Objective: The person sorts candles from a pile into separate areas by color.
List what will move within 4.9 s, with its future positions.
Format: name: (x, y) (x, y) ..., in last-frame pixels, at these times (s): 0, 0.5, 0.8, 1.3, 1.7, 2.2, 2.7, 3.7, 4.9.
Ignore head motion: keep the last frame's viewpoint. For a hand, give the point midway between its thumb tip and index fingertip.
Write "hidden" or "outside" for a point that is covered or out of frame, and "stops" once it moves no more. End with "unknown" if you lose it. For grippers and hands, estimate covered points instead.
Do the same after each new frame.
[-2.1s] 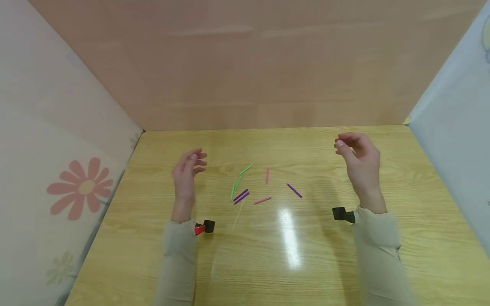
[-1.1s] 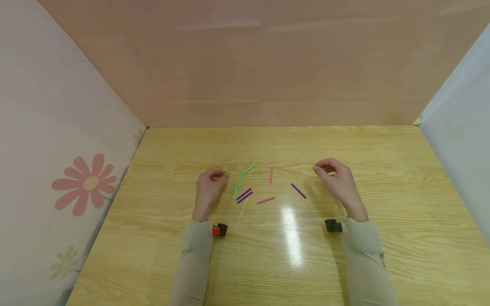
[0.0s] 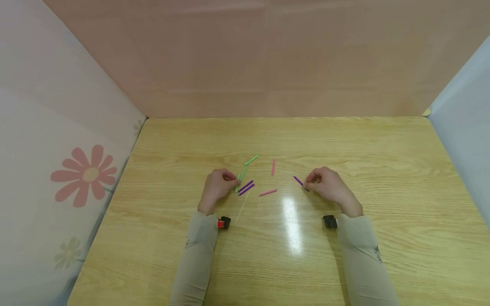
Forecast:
purple candle: (301, 184) (301, 184) (302, 182) (301, 182) (302, 182) (304, 181) (306, 174) (323, 162) (344, 168)
right hand: (311, 186) (312, 190) (314, 190) (315, 191) (315, 192) (318, 191) (321, 184) (336, 172) (356, 178)

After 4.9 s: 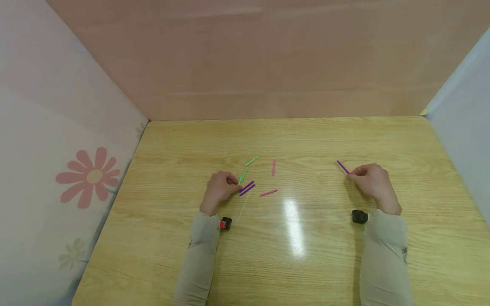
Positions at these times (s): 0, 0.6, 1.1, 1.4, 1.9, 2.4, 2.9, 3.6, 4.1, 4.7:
right hand: (356, 178) (358, 179) (358, 180) (358, 179) (358, 180) (357, 173) (350, 168) (297, 173) (264, 183) (257, 188)

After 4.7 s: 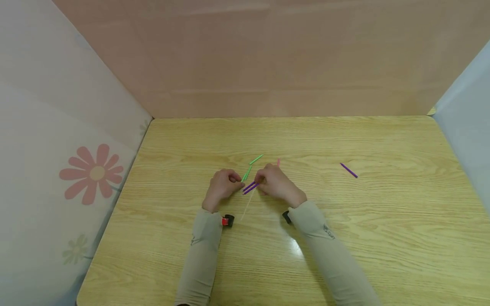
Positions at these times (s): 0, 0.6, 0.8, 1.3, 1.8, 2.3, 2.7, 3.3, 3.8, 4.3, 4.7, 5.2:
purple candle: (251, 189) (251, 189) (251, 189) (251, 189) (253, 187) (256, 182) (264, 176) (278, 169) (297, 163) (316, 163) (329, 164) (339, 167)
right hand: (260, 187) (262, 188) (263, 190) (263, 191) (265, 190) (268, 187) (277, 182) (293, 176) (313, 171) (331, 170) (343, 171) (356, 175)

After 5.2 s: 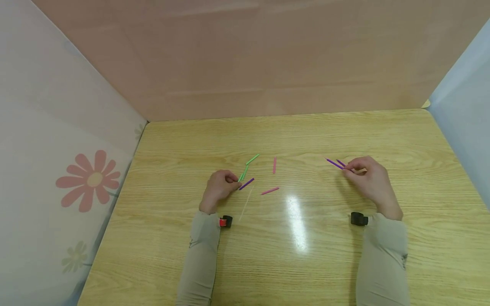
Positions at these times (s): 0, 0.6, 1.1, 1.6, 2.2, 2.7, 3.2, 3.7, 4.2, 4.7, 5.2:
purple candle: (335, 164) (338, 169) (340, 171) stops
right hand: (352, 171) (355, 175) (356, 178) (354, 179) (353, 180) (353, 181) (353, 182) (353, 182) (348, 173) (309, 172) (264, 178)

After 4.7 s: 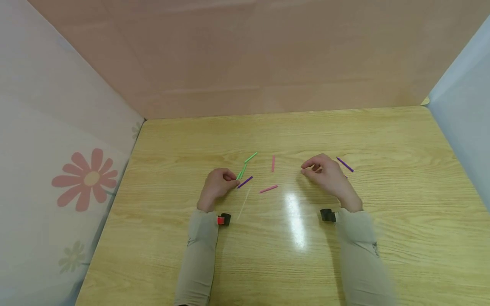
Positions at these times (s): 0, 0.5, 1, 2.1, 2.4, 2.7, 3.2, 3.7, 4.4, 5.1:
purple candle: (245, 182) (245, 182) (245, 182) (245, 184) (246, 184) (246, 185) (247, 184) (251, 180) (270, 168) (295, 162)
right hand: (308, 170) (262, 176) (255, 179) (257, 182) (258, 185) (258, 186) (260, 184) (264, 183) (284, 173) (310, 169)

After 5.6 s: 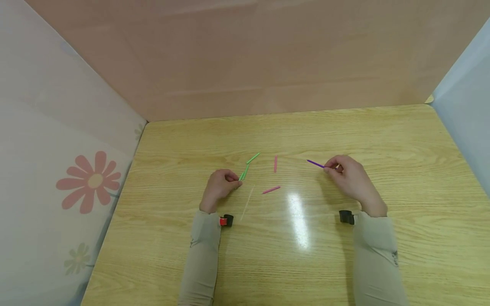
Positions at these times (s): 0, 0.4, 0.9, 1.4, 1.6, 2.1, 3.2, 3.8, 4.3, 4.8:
purple candle: (316, 164) (324, 165) (333, 169) (336, 175) (337, 176) (337, 178) stops
right hand: (331, 169) (340, 171) (350, 176) (353, 180) (353, 181) (354, 183) (353, 187) (353, 184) (345, 177) (297, 183)

